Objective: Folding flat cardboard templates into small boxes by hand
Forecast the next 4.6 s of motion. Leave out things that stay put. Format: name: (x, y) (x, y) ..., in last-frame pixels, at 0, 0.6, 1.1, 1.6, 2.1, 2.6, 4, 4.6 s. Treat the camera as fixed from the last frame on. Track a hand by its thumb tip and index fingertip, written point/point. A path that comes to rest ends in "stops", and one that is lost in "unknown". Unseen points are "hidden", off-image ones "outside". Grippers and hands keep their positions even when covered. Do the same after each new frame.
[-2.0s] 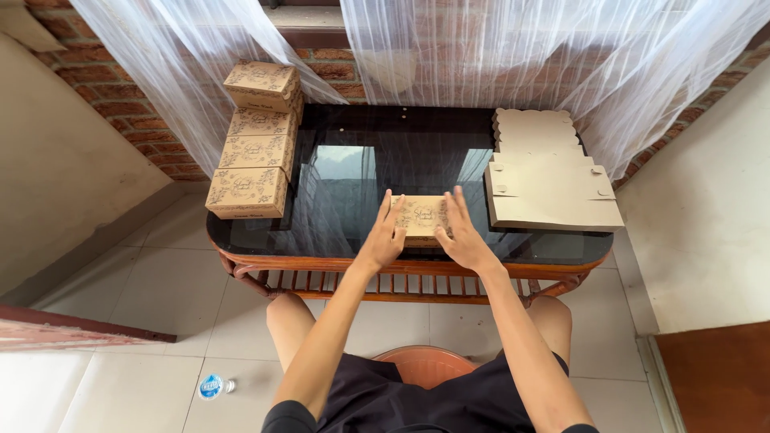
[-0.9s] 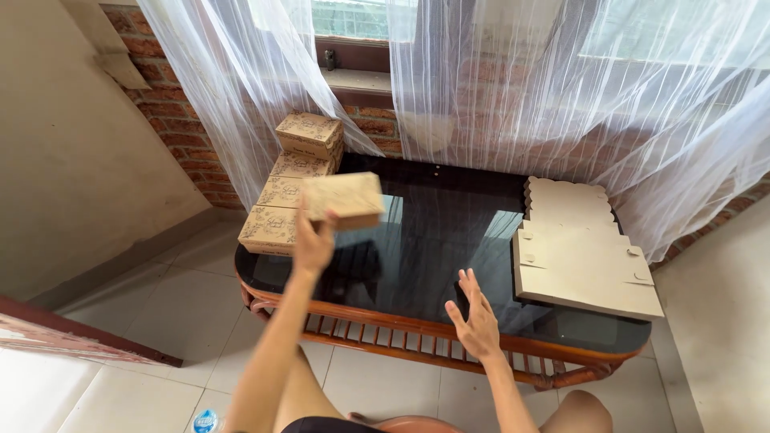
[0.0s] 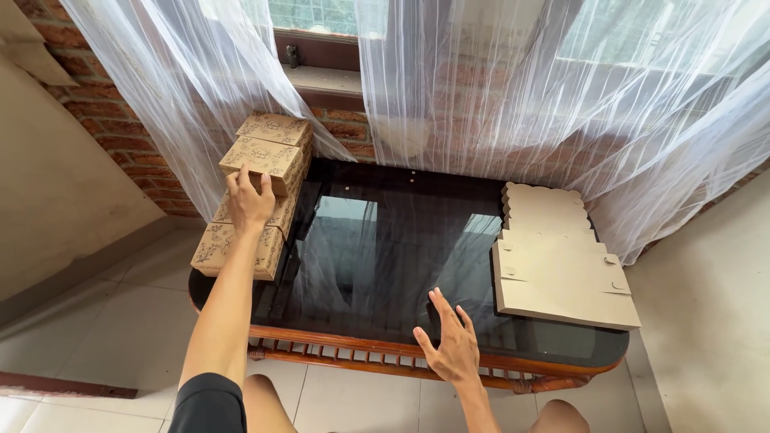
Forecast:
scalloped cardboard box template: (556, 255) (556, 255) (556, 255) (556, 255) (569, 259) (575, 257) (573, 263) (574, 266)
left hand: (265, 173)/(246, 160) (276, 173)/(245, 159) (367, 311)/(367, 301) (376, 326)/(376, 308) (375, 322)/(380, 311) (371, 316)/(377, 309) stops
right hand: (418, 329)/(432, 293) (417, 329)/(431, 293) (416, 339)/(422, 305) (545, 321)/(568, 295) (568, 316)/(566, 306) (582, 313)/(578, 310) (560, 318)/(566, 300) (549, 310)/(571, 299)

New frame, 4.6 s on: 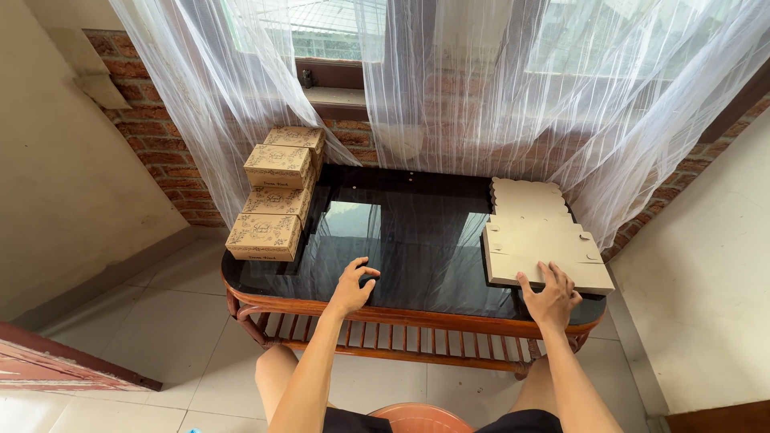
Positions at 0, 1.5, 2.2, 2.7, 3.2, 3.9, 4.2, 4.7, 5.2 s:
scalloped cardboard box template: (539, 236) (538, 231) (539, 230) (545, 214) (550, 194) (490, 224) (440, 235) (410, 248) (408, 249)
left hand: (372, 284)/(377, 279) (376, 287)/(378, 277) (375, 286)/(378, 275) (375, 286)/(378, 276) (376, 286)/(378, 276) (375, 287)/(378, 277) (378, 269)/(364, 252) (375, 288)/(372, 256) (363, 293)/(374, 267)
right hand: (521, 273)/(540, 264) (538, 270)/(538, 266) (549, 280)/(540, 282) (533, 273)/(558, 254) (533, 274)/(562, 251) (506, 272)/(499, 265) (442, 286)/(433, 281) (398, 294)/(410, 270) (428, 288)/(451, 260)

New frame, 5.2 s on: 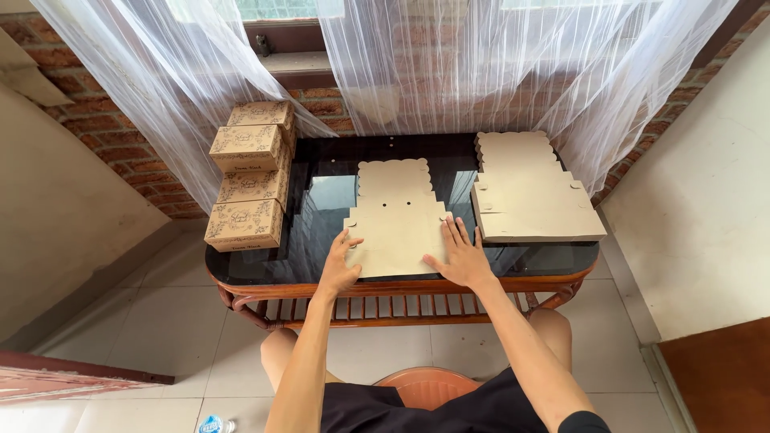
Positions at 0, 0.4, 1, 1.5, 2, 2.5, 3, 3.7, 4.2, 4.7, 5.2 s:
left hand: (357, 269)/(364, 242) (364, 271)/(369, 235) (377, 278)/(369, 242) (358, 243)/(355, 252) (367, 249)/(368, 240) (374, 249)/(365, 243) (364, 247)/(364, 242) (365, 247)/(364, 242) (400, 252)/(402, 236) (386, 261)/(373, 239) (364, 253)/(363, 241)
right hand: (422, 256)/(442, 225) (424, 256)/(439, 226) (421, 264)/(437, 229) (438, 241)/(450, 226) (438, 243)/(451, 226) (415, 247)/(418, 238) (392, 265)/(398, 243) (424, 254)/(433, 233) stops

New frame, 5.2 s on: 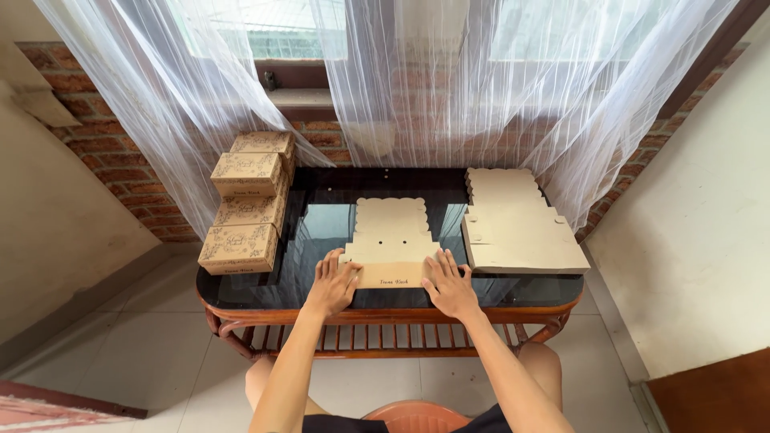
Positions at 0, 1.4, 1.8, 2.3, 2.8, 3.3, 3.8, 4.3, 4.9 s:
left hand: (358, 280)/(358, 268) (365, 313)/(354, 288) (360, 299)/(351, 286) (345, 263)/(343, 270) (350, 274)/(339, 282) (352, 274)/(355, 266) (350, 275)/(354, 268) (351, 273)/(354, 267) (444, 279)/(430, 259)
right hand: (421, 278)/(426, 261) (413, 317)/(424, 278) (414, 309)/(424, 277) (434, 267)/(434, 265) (437, 266)/(448, 255) (436, 271)/(435, 264) (350, 289)/(353, 268) (428, 270)/(434, 253) (431, 276)/(434, 253)

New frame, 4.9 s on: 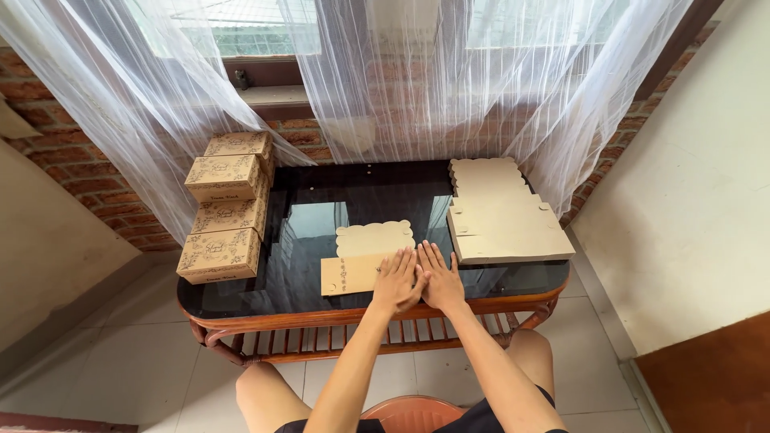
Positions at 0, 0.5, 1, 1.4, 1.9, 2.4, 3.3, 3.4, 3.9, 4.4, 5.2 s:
scalloped cardboard box template: (374, 257) (378, 256) (380, 264) (381, 265) (380, 265) (376, 266) (375, 270) (376, 270) (378, 271) (381, 270) (386, 271)
left hand: (429, 275)/(415, 254) (361, 274)/(341, 253) (362, 282)/(344, 268) (369, 284)/(345, 267) (369, 284)/(345, 267) (367, 283)/(344, 267) (369, 283)/(342, 251) (369, 283)/(340, 248) (372, 284)/(344, 250) (376, 282)/(351, 244) (384, 254)/(357, 247)
right hand: (417, 272)/(419, 249) (415, 266)/(419, 248) (419, 271)/(419, 251) (421, 277)/(419, 251) (388, 266)/(378, 230) (385, 260)/(378, 233) (383, 256)/(385, 244) (382, 259)/(385, 244) (390, 269)/(397, 248) (401, 263)/(403, 244) (400, 265)/(402, 245)

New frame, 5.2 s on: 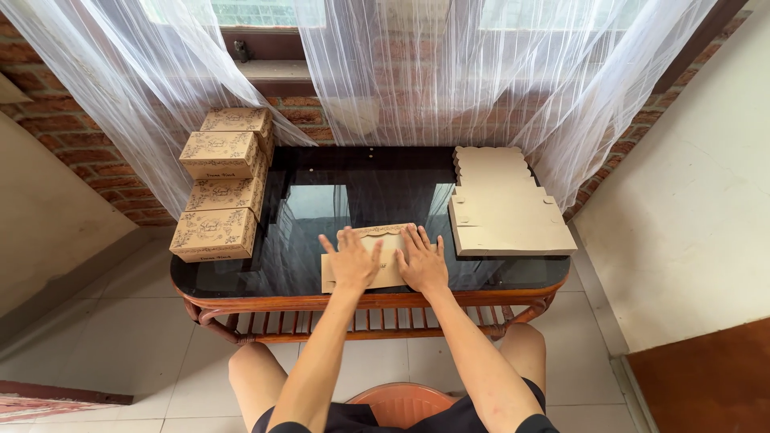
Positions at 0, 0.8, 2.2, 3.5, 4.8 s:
left hand: (382, 241)/(354, 232) (359, 253)/(343, 234) (352, 261)/(341, 241) (289, 242)/(301, 233) (366, 282)/(358, 263)
right hand: (397, 252)/(401, 232) (397, 251)/(408, 232) (398, 235)/(402, 235) (395, 241)/(400, 230) (403, 219)/(407, 216)

